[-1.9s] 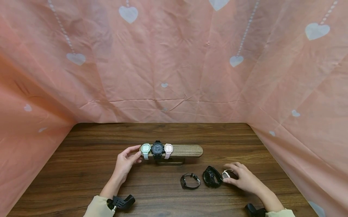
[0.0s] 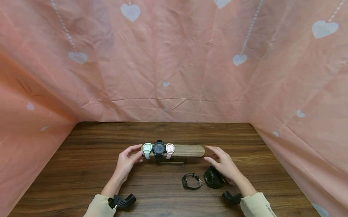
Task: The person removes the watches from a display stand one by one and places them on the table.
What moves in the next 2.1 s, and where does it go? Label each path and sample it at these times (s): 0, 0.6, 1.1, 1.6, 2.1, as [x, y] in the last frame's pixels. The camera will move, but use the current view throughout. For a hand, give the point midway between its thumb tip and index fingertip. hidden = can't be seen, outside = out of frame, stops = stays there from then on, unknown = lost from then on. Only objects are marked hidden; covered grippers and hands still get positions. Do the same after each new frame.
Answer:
right hand: [209, 153] [205, 151] [202, 151] stops

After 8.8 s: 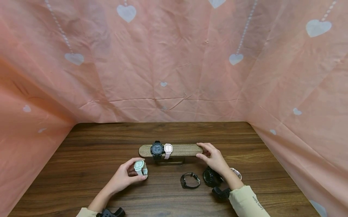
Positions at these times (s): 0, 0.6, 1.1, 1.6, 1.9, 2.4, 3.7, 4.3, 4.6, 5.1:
mint green square watch: [140, 167] [150, 171] [159, 174] [167, 179] [168, 179] [165, 181] [165, 184] stops
left hand: [148, 169] [158, 172] [166, 176] [174, 180] [176, 181] [172, 181] [171, 185] [166, 175] [162, 173] [158, 169]

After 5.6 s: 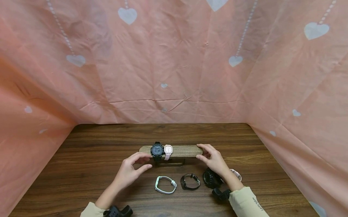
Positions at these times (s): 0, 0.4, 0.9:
left hand: [154, 161] [152, 155] [154, 151]

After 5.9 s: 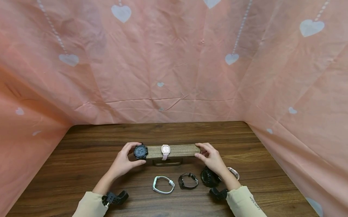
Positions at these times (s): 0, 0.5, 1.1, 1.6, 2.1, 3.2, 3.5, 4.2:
chunky black round-faced watch: [140, 152] [137, 153] [133, 156] [132, 160] [130, 163] [131, 169] [133, 171] [138, 177]
left hand: [147, 153] [143, 153] [140, 157] [138, 160] [136, 164] [138, 170] [139, 172] [144, 179]

